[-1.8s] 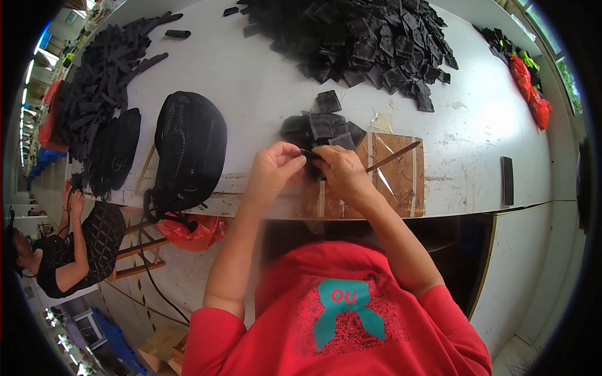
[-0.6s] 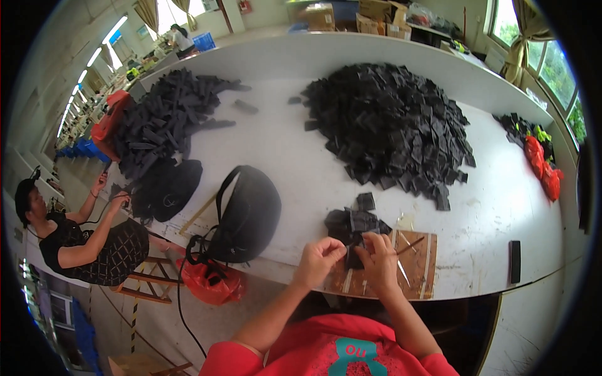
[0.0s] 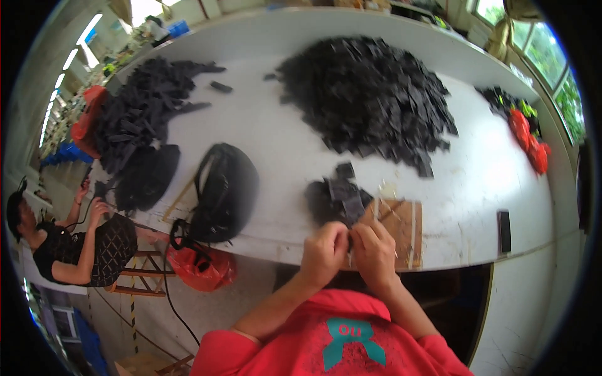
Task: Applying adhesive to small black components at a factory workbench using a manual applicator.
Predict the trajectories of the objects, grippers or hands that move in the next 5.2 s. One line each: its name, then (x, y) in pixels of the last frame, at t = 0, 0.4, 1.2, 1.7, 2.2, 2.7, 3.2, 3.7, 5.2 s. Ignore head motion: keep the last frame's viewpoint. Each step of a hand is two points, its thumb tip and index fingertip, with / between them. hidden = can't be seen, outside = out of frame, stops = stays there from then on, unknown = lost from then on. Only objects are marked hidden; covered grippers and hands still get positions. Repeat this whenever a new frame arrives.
small black fabric piece: (350, 241) (363, 237) (388, 210) (386, 211) (382, 203) (385, 204) (385, 206) stops
left hand: (343, 231)/(343, 229) (356, 240)/(355, 234) (382, 209)/(387, 200) (380, 201)/(383, 188) (368, 204)/(370, 194) (373, 202)/(378, 195) (372, 206)/(375, 201) (390, 210)/(390, 205) (378, 210)/(378, 210)
right hand: (355, 234)/(355, 233) (370, 240)/(368, 240) (397, 198)/(387, 216) (395, 195)/(391, 208) (394, 209)/(389, 202) (392, 213)/(393, 201) (388, 218)/(394, 203) (390, 216)/(390, 207) (392, 210)/(395, 206)

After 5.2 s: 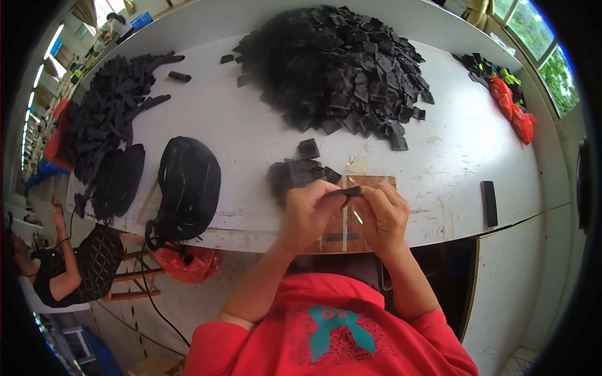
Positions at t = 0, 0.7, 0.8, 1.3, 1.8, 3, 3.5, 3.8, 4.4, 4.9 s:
small black fabric piece: (346, 193) (411, 264) hidden hidden hidden hidden hidden hidden hidden hidden
small black fabric piece: (309, 149) (295, 127) (292, 152) (342, 239) (344, 260) (341, 228) (354, 194) (354, 194) (346, 193) (347, 188)
left hand: (339, 194)/(339, 194) (300, 139)/(295, 137) (303, 161)/(297, 156) (328, 256)/(327, 232) (338, 252)/(339, 254) (331, 234)/(329, 221) (331, 184)/(340, 183) (340, 188)/(336, 166) (316, 183)/(319, 179) (338, 189)/(336, 186)
right hand: (354, 194)/(357, 189) (412, 268)/(414, 275) (401, 265)/(405, 263) (346, 239)/(345, 237) (348, 255)/(352, 249) (347, 229)/(344, 231) (360, 178)/(356, 198) (363, 179)/(359, 182) (353, 196)/(360, 191) (361, 192)/(364, 192)

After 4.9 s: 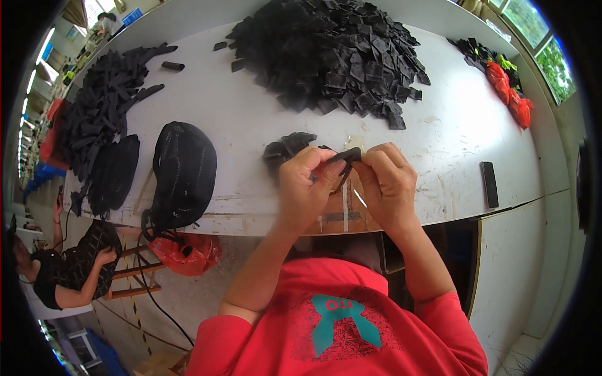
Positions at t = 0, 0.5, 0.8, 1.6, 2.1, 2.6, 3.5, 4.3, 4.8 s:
small black fabric piece: (345, 157) (411, 233) hidden hidden hidden hidden hidden hidden hidden
small black fabric piece: hidden (277, 150) (253, 139) (289, 184) (299, 171) (310, 177) (339, 196) (343, 160) (341, 158)
left hand: (336, 162)/(333, 159) (266, 151)/(261, 149) (246, 146)/(242, 147) (278, 181)/(277, 177) (263, 180)/(261, 180) (292, 191)/(288, 186) (321, 186)/(331, 172) (329, 156)/(333, 149) (341, 162)/(343, 143)
right hand: (360, 164)/(363, 163) (416, 235)/(413, 243) (379, 238)/(383, 241) (289, 190)/(289, 184) (297, 178)/(304, 163) (298, 187)/(300, 183) (355, 176)/(347, 194) (343, 178)/(357, 154) (353, 167)/(359, 161)

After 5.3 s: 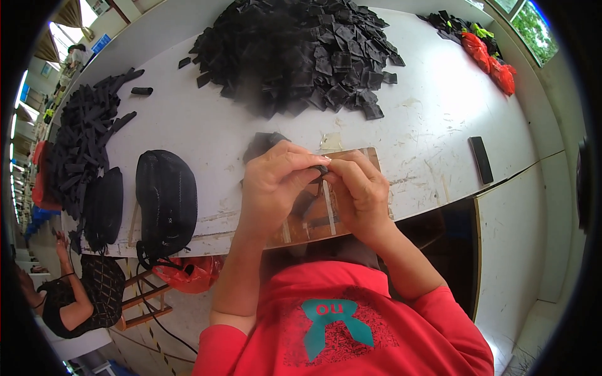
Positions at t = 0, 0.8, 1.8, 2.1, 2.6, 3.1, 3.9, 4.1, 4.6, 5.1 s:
small black fabric piece: (319, 170) (412, 199) hidden hidden hidden hidden hidden hidden hidden hidden
small black fabric piece: hidden (267, 143) (294, 215) (297, 223) (294, 225) (280, 216) (314, 208) (316, 168) (322, 175) (309, 173)
left hand: (315, 172)/(323, 161) (258, 140)/(252, 137) (268, 209)/(276, 206) (282, 221)/(284, 219) (279, 223)/(281, 222) (274, 217)/(272, 216) (297, 195)/(299, 190) (297, 160)/(307, 156) (314, 169)/(316, 152) (289, 174)/(292, 164)
right hand: (324, 176)/(326, 165) (420, 204)/(416, 219) (296, 212)/(289, 207) (299, 211)/(289, 210) (289, 219)/(285, 219) (288, 223)/(286, 215) (326, 189)/(325, 207) (328, 148)/(328, 172) (320, 189)/(329, 161) (322, 182)/(327, 173)

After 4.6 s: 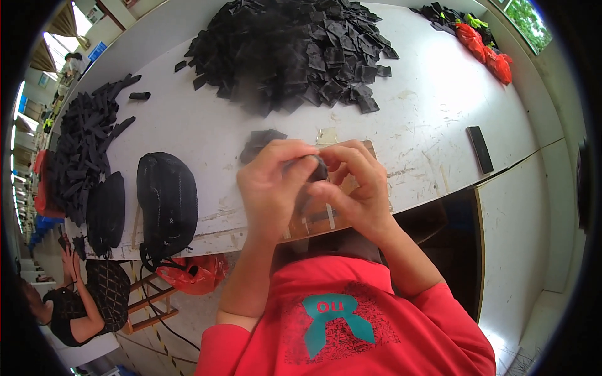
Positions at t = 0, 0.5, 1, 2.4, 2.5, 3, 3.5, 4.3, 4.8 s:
small black fabric piece: (316, 169) (303, 168) (307, 159) (319, 163) (319, 163) (315, 165) (422, 213) hidden hidden
small black fabric piece: hidden hidden hidden hidden hidden hidden (255, 138) (330, 213) (318, 208)
left hand: (308, 163)/(309, 146) (283, 169)/(285, 159) (306, 164)/(309, 174) (305, 162)/(304, 158) (305, 163)/(305, 160) (283, 171)/(284, 171) (246, 136)/(243, 137) (312, 216)/(315, 210) (314, 214)/(311, 211)
right hand: (315, 183)/(323, 154) (317, 176)/(322, 167) (317, 167)/(321, 158) (320, 168)/(325, 166) (320, 170)/(325, 166) (323, 172)/(327, 167) (421, 217)/(419, 227) (333, 198)/(327, 204) (321, 217)/(325, 208)

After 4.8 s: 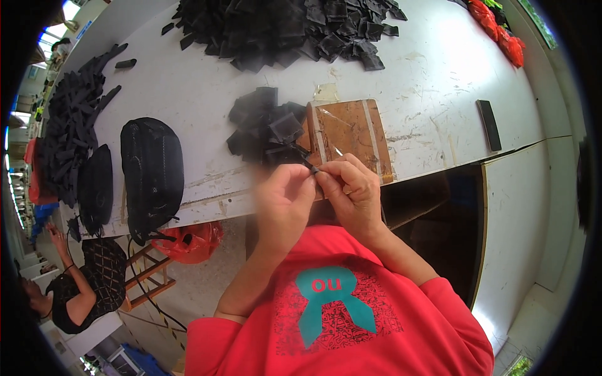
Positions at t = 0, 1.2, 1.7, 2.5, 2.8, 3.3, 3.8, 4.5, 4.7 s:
small black fabric piece: (314, 171) (309, 118) (295, 120) (294, 120) (301, 120) (333, 138) (331, 157) (413, 192) hidden
left hand: (309, 177)/(306, 174) (302, 116)/(301, 94) (267, 122)/(271, 108) (290, 121)/(291, 116) (289, 123)/(292, 121) (324, 163)/(313, 145) (319, 170)/(315, 163) (270, 85)/(258, 82) (270, 93)/(262, 92)
right hand: (317, 181)/(322, 171) (322, 116)/(327, 108) (310, 131)/(318, 120) (303, 134)/(315, 121) (301, 128)/(316, 119) (352, 140)/(337, 161) (334, 176)/(339, 165) (417, 194)/(418, 193) (414, 194)/(415, 193)

